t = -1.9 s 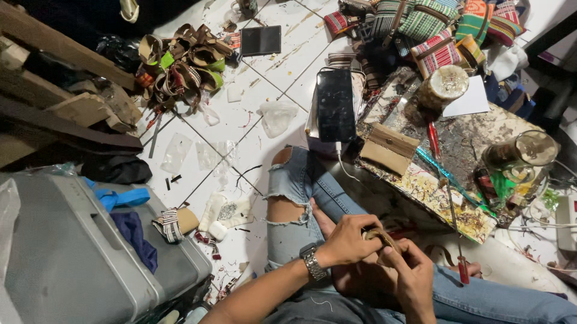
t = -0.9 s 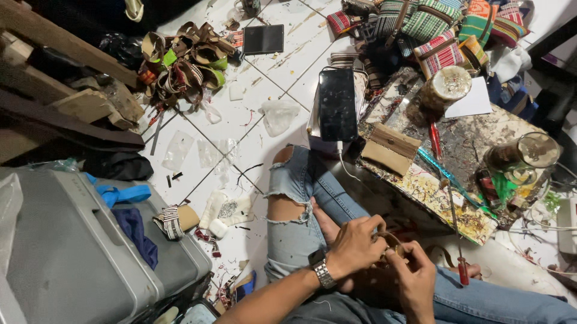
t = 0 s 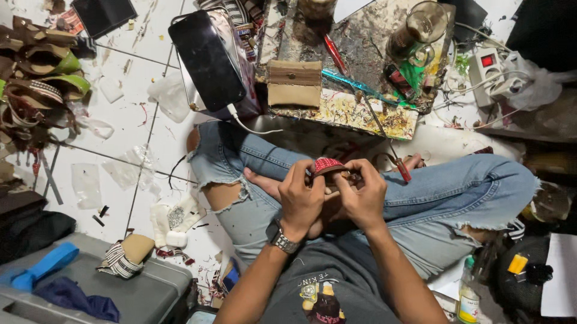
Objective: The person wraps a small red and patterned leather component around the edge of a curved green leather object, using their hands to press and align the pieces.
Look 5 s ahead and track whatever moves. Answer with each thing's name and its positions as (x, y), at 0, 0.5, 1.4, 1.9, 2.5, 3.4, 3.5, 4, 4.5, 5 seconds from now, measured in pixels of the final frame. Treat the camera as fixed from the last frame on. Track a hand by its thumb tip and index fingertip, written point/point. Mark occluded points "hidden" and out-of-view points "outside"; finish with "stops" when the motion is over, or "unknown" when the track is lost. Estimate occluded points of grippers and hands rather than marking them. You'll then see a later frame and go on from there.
small red patterned leather pouch: (330, 171) (336, 170) (329, 170) (317, 177) (336, 199) (339, 202) (338, 201) (350, 200) (341, 197) (345, 203)
left hand: (316, 175)/(315, 172) (326, 180)/(322, 159) (317, 165)/(309, 159) (332, 179)/(310, 165) (337, 216)/(334, 193) (331, 198)/(328, 192) (336, 200)/(330, 195) (349, 207)/(337, 210) (330, 187)/(327, 194) (336, 199)/(340, 193)
right hand: (338, 176)/(346, 169) (338, 177)/(354, 173) (346, 175)/(339, 159) (320, 194)/(327, 185) (344, 193)/(353, 191) (332, 209)/(343, 202) (339, 200)/(349, 199) (357, 194)/(366, 195) (348, 196)/(355, 198) (353, 197)/(358, 198)

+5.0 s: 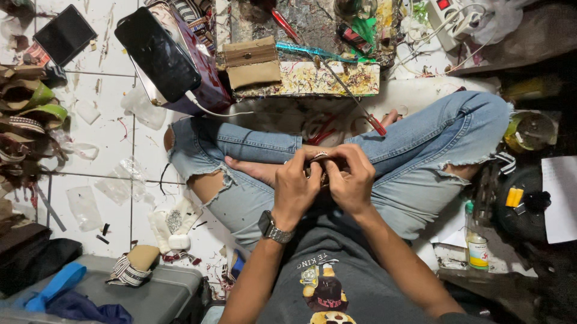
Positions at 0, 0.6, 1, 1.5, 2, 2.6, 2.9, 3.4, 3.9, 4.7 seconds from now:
small red patterned leather pouch: (320, 165) (321, 160) (331, 162) (333, 165) (332, 159) (319, 176) (316, 178) (321, 178) stops
left hand: (312, 163)/(313, 156) (312, 162)/(313, 155) (323, 171)/(323, 165) (326, 179)/(325, 169) (331, 176)/(322, 156) (310, 180)/(311, 162) (306, 175)/(304, 160) (318, 179)/(314, 165) (319, 176)/(313, 168) (316, 177)/(310, 164)
right hand: (327, 157)/(330, 156) (329, 159)/(330, 151) (339, 157)/(340, 159) (340, 157)/(340, 165) (345, 156)/(345, 139) (326, 170)/(328, 167) (324, 172)/(327, 170) (327, 166)/(329, 165) (331, 168)/(333, 160) (326, 174)/(325, 166)

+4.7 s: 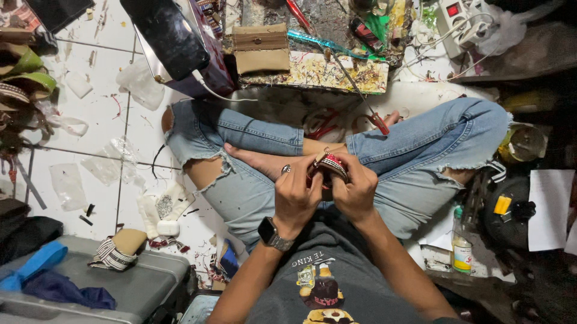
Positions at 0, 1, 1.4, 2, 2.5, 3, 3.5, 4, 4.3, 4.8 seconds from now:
small red patterned leather pouch: (329, 169) (334, 173) (334, 166) (320, 161) (317, 175) (316, 178) (325, 173) (325, 172) (329, 169) (324, 170)
left hand: (321, 168)/(318, 154) (328, 179)/(322, 170) (331, 174)/(332, 148) (303, 150)/(294, 153) (306, 151)/(311, 159) (307, 147)/(310, 163) (306, 150)/(333, 153) (306, 157)/(330, 156) (310, 154)/(323, 154) (302, 141)/(315, 162)
right hand: (330, 166)/(331, 158) (333, 166)/(335, 163) (337, 157)/(338, 152) (314, 178)/(323, 162) (332, 172)/(313, 161) (334, 178)/(317, 167) (326, 165)/(320, 155) (337, 166)/(327, 159) (342, 165)/(333, 157) (327, 163)/(329, 152)

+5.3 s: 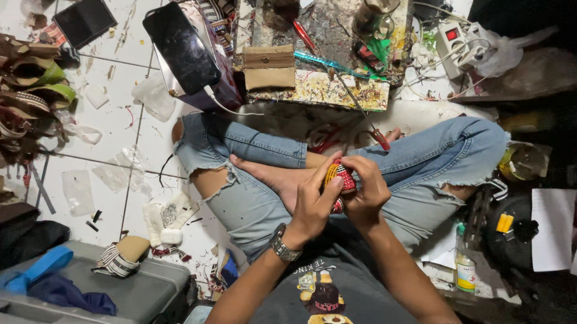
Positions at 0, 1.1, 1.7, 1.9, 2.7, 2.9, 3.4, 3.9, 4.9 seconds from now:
small red patterned leather pouch: (339, 184) (346, 198) (327, 192) (328, 197) (335, 202) (329, 201) (332, 208) (330, 210) (337, 201)
left hand: (339, 180)/(341, 153) (334, 178)/(349, 181) (330, 181)/(330, 172) (322, 177)/(329, 173) (327, 183)/(324, 196) (322, 180)/(320, 190) (327, 181)/(330, 190) (323, 180)/(330, 186) (332, 173)/(338, 173)
right hand: (334, 171)/(343, 161) (353, 175)/(353, 171) (331, 179)/(328, 165) (339, 191)/(324, 169) (343, 191)/(336, 175) (333, 190)/(326, 175) (330, 186)/(329, 175) (331, 188)/(327, 181) (335, 190)/(337, 173)

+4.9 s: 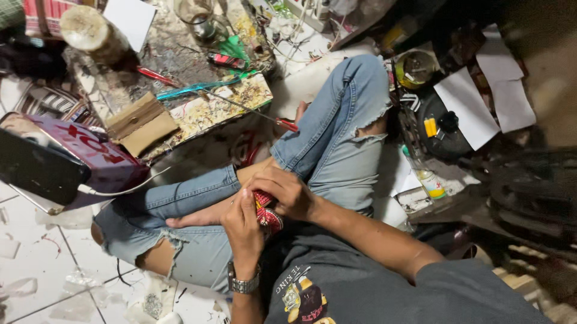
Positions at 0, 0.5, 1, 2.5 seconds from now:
small red patterned leather pouch: (265, 210) (269, 210) (258, 203) (241, 187)
left hand: (245, 189)/(256, 182) (248, 198)/(255, 204) (242, 197)/(251, 186) (239, 199)/(219, 182)
right hand: (252, 204)/(249, 186) (257, 197)/(258, 189) (249, 191)/(247, 180) (252, 178)/(242, 172)

